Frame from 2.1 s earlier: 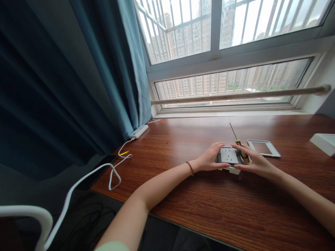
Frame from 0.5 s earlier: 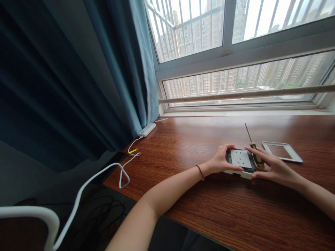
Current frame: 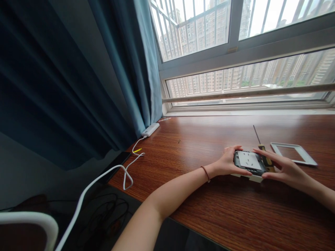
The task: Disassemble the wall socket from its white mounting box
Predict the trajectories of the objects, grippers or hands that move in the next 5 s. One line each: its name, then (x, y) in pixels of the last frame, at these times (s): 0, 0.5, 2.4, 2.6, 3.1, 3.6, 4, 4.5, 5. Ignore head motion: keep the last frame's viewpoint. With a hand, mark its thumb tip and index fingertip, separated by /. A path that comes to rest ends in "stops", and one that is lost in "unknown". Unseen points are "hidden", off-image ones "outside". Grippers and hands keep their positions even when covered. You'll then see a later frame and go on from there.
yellow and black screwdriver: (263, 150) (263, 149) (261, 203) (238, 163) (230, 128) (230, 132) (230, 132) (232, 132) (231, 135)
left hand: (253, 179)/(243, 147) (249, 176)/(243, 147) (261, 199)/(275, 206) (249, 166)/(248, 159) (238, 130)/(232, 124) (238, 135)/(232, 129) (239, 136)/(232, 129) (241, 138)/(234, 132) (245, 143)/(237, 132)

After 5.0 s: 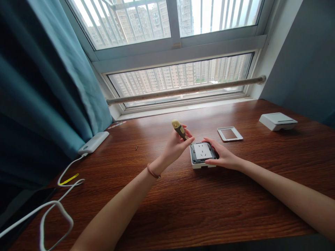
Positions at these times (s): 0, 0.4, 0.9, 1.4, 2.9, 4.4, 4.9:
yellow and black screwdriver: (182, 132) (181, 135) (175, 142) (184, 146) (184, 145) (138, 142) (138, 141)
left hand: (194, 138)/(187, 128) (193, 139)/(188, 130) (187, 142)/(180, 142) (196, 148)/(186, 150) (197, 149)/(189, 150) (139, 149)/(137, 148) (141, 149)/(136, 145)
right hand: (206, 163)/(203, 139) (207, 163)/(203, 139) (205, 153)/(201, 145) (194, 150)/(193, 152) (194, 146)/(194, 148) (208, 131)/(207, 135) (208, 132)/(207, 136)

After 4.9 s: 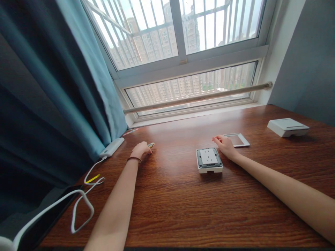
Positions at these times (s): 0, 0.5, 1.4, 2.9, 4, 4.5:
white and grey wall socket module: (209, 157) (209, 157) (209, 157) (209, 156) (236, 148) (236, 156)
white mounting box: (210, 169) (210, 169) (210, 169) (210, 169) (208, 160) (208, 160)
yellow and black screwdriver: (149, 146) (153, 146) (213, 142) (228, 143) (244, 135) (239, 143)
left hand: (152, 154)/(147, 150) (154, 153)/(151, 150) (203, 156)/(201, 140) (203, 169)/(195, 146) (208, 172)/(198, 146) (207, 171)/(200, 149)
right hand: (214, 138)/(213, 141) (213, 138)/(213, 142) (209, 145)/(207, 136) (218, 169)/(218, 147) (242, 161)/(237, 142) (243, 167)/(235, 152)

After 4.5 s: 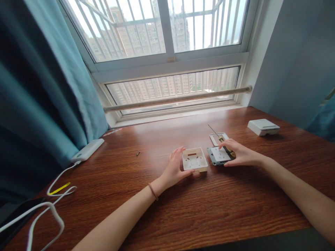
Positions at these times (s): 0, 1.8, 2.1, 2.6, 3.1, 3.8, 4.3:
white mounting box: (194, 160) (194, 160) (194, 160) (190, 157) (192, 165) (159, 131) (113, 146)
yellow and black screwdriver: (222, 142) (235, 139) (236, 140) (235, 142) (234, 145) stops
left hand: (193, 171)/(187, 149) (192, 172)/(185, 148) (192, 172)/(185, 148) (192, 168)/(176, 143) (205, 194)/(177, 148) (166, 140)/(149, 131) (121, 150)/(98, 148)
right hand: (227, 166)/(219, 151) (239, 144)/(236, 141) (239, 145)/(238, 143) (223, 145)/(221, 139) (206, 178)/(202, 179) (207, 176)/(200, 168) (205, 183)/(197, 179)

